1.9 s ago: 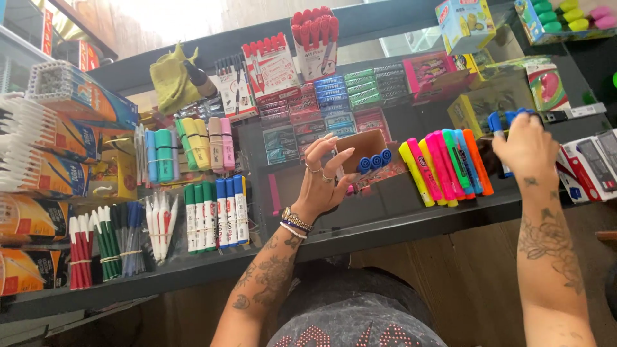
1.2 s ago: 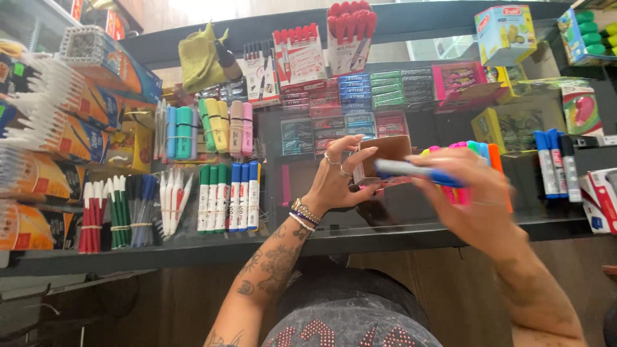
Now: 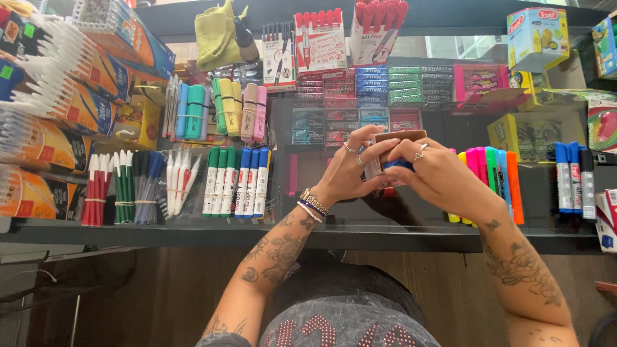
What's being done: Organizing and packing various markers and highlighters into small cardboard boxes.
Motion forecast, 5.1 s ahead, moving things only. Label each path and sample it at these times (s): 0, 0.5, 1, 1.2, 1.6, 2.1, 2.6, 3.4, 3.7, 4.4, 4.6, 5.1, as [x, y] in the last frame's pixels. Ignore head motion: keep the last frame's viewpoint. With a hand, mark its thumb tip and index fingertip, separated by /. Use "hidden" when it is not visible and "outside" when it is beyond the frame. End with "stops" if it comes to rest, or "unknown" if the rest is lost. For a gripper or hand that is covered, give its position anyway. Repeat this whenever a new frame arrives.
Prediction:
white cardboard marker box: [390, 152] [389, 152] [396, 154] [401, 154] [406, 163] [407, 166] [405, 165] [402, 164] [397, 168] [404, 165] stops
blue-capped marker: [397, 166] [397, 165] [405, 164] [405, 165] [404, 179] [406, 181] [406, 178] [400, 178] [400, 180] [413, 178] stops
blue-capped marker: [564, 177] [564, 177] [564, 177] [564, 177] [552, 168] [542, 160] [511, 180] [429, 167] stops
black-capped marker: [588, 183] [588, 183] [588, 183] [588, 183] [588, 183] [588, 183] [588, 183] [588, 183] [588, 183] [588, 183] [612, 162] [600, 165]
left hand: [395, 177]/[394, 140] [392, 177]/[392, 140] [397, 179]/[395, 135] [395, 180]/[394, 134] [385, 176]/[396, 149] [388, 179]/[396, 150] [396, 186]/[397, 147] [399, 191]/[399, 145] [399, 193]/[400, 148] [403, 191]/[400, 149] stops
right hand: [392, 174]/[394, 161] [389, 173]/[391, 162] [402, 176]/[401, 157] [401, 183]/[403, 148] [519, 152]/[535, 152] [536, 173]/[553, 173] [515, 183]/[543, 169] [417, 181]/[422, 154] [390, 188]/[402, 170] [525, 148]/[524, 132] [595, 172]/[609, 168] [580, 160]/[604, 179]

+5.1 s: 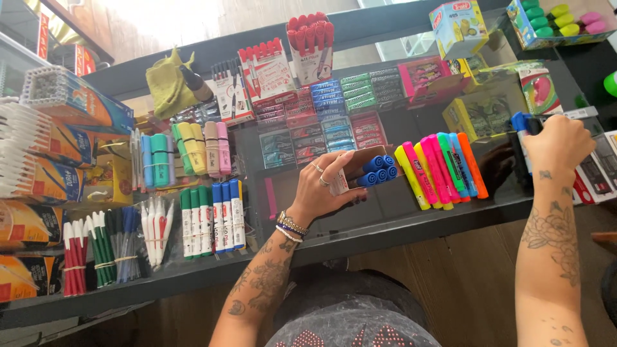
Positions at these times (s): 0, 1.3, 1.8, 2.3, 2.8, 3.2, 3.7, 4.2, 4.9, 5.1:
white cardboard marker box: [361, 169] [346, 168] [345, 167] [347, 167] [343, 167] [341, 170] [351, 169] [355, 165] [345, 163] [345, 167]
black-capped marker: [536, 128] [314, 168] [319, 171] [323, 174] hidden hidden hidden [356, 182] [317, 175] [324, 181]
left hand: [365, 191]/[349, 155] [363, 189]/[338, 142] [364, 189]/[337, 141] [361, 189]/[337, 142] [361, 189]/[336, 141] [362, 188]/[336, 141] [360, 192]/[344, 162] [358, 183]/[348, 157] [359, 186]/[340, 141] [359, 187]/[343, 145]
right hand: [522, 127]/[546, 140] [347, 186]/[346, 174] [349, 189]/[344, 174] [350, 191]/[353, 172] [346, 182]/[343, 179] [342, 184]/[347, 178] [357, 207]/[359, 191] [355, 199]/[351, 187] [349, 188]/[347, 174] [347, 192]/[346, 177]

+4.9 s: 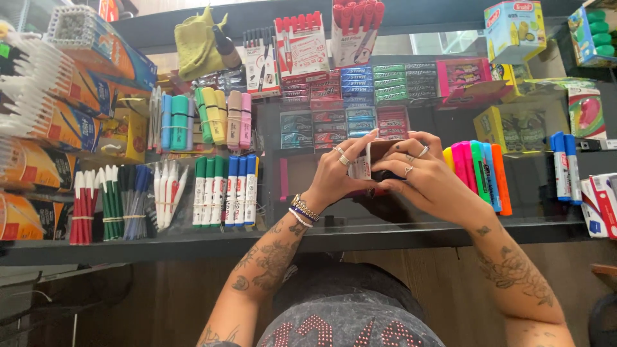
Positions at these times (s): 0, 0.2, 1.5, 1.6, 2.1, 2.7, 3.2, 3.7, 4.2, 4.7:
white cardboard marker box: [376, 159] [375, 163] [383, 167] stops
blue-capped marker: [561, 167] [561, 167] [562, 136] [548, 143] [409, 180] [402, 177] [403, 177] [415, 180] [412, 179] hidden
blue-capped marker: [574, 170] [574, 170] [574, 170] [574, 170] [574, 170] [574, 170] [574, 170] [575, 148] [553, 143] [423, 192]
left hand: [384, 184]/[374, 134] [385, 186]/[377, 139] [386, 189]/[379, 147] [383, 189]/[380, 149] [386, 190]/[382, 148] [383, 183]/[380, 148] [384, 186]/[380, 149] [387, 186]/[380, 157] [386, 187]/[375, 155] [387, 188]/[378, 151]
right hand: [378, 187]/[377, 171] [374, 189]/[375, 173] [549, 142]/[567, 140] [538, 147]/[558, 139] [411, 195]/[414, 176] [436, 201]/[431, 181] [409, 192]/[407, 171] [553, 161]/[575, 158] [544, 154]/[561, 144] [411, 200]/[424, 188]

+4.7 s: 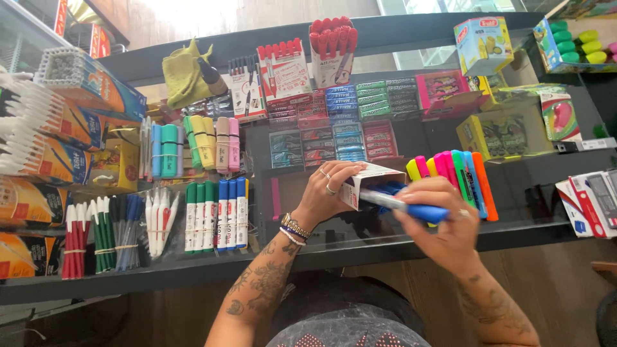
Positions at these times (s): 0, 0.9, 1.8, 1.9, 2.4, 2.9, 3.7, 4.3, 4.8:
white cardboard marker box: [369, 183] [359, 169] [339, 85] [340, 85] [344, 88] stops
blue-capped marker: [403, 205] [356, 171] [326, 74] [327, 74] hidden hidden hidden hidden hidden
light blue and yellow Trabi box: [483, 45] [483, 45] [483, 45] [483, 45] [483, 45] [483, 45] [484, 41] [398, 166] [306, 204]
left hand: [373, 202]/[361, 167] [367, 191]/[336, 144] [357, 177]/[326, 138] [359, 180]/[330, 139] [375, 192]/[367, 196] [384, 206]/[364, 213] [393, 196]/[376, 207] [417, 216]/[376, 161] [330, 224]/[305, 202]
right hand: [394, 213]/[405, 201] [373, 187]/[381, 142] [349, 104]/[353, 58] [352, 106]/[357, 55] [484, 145]/[473, 158] [492, 192]/[500, 185] [478, 56]/[513, 45] [404, 203]/[443, 167] [457, 196]/[466, 187]

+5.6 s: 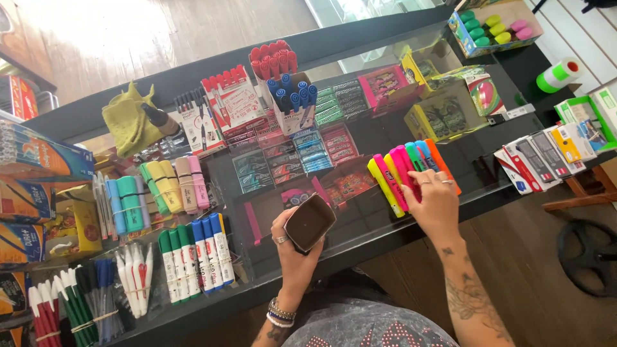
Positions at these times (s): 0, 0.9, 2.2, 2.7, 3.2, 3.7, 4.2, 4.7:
light blue and yellow Trabi box: [309, 224] [304, 218] [301, 216] [302, 221] [307, 221] [307, 218] [303, 211] [298, 208]
pink highlighter: [409, 173] [387, 186] [328, 200] [330, 208] [337, 222] [327, 220] [329, 215] [324, 202]
left hand: [322, 234]/[294, 213] [319, 242]/[272, 196] [312, 236]/[278, 199] [310, 240]/[277, 207] [316, 234]/[296, 214] [312, 229]/[291, 208] [314, 228]/[285, 200] [309, 230]/[276, 203]
right hand: [404, 188]/[410, 175] [377, 189]/[373, 182] [324, 199]/[315, 191] [324, 209]/[315, 199] [339, 233]/[332, 218] [333, 231]/[327, 219] [328, 218]/[319, 209] [389, 184]/[403, 160]

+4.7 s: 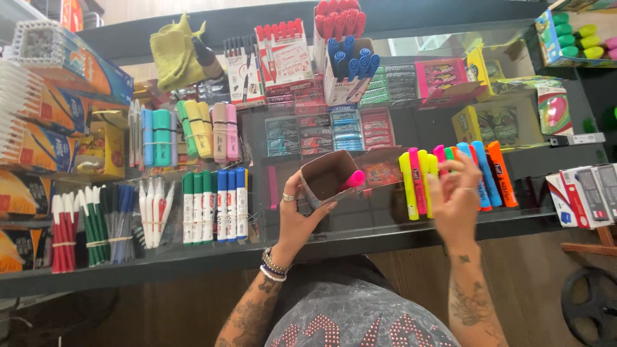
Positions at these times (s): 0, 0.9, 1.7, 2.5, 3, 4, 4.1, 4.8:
light blue and yellow Trabi box: [329, 179] [335, 184] [334, 188] [334, 188] [329, 190] [342, 173] [342, 172] [346, 180]
pink highlighter: [354, 180] [363, 179] hidden hidden hidden [367, 183] [367, 183] [355, 191]
yellow highlighter: [409, 185] [395, 168] [308, 197] [325, 195] [326, 210] [333, 192] [334, 190] [345, 192]
left hand: [334, 204]/[307, 168] [339, 210]/[313, 169] [340, 211]/[313, 168] [338, 210]/[313, 168] [331, 204]/[316, 187] [338, 189]/[316, 148] [338, 189]/[315, 149] [351, 206]/[322, 152]
right hand: [428, 178]/[452, 156] [396, 173]/[407, 171] [368, 186]/[353, 183] [359, 193]/[350, 190] [349, 221]/[349, 209] [363, 173]/[349, 173] [363, 175]/[349, 174] [361, 194]/[356, 185]

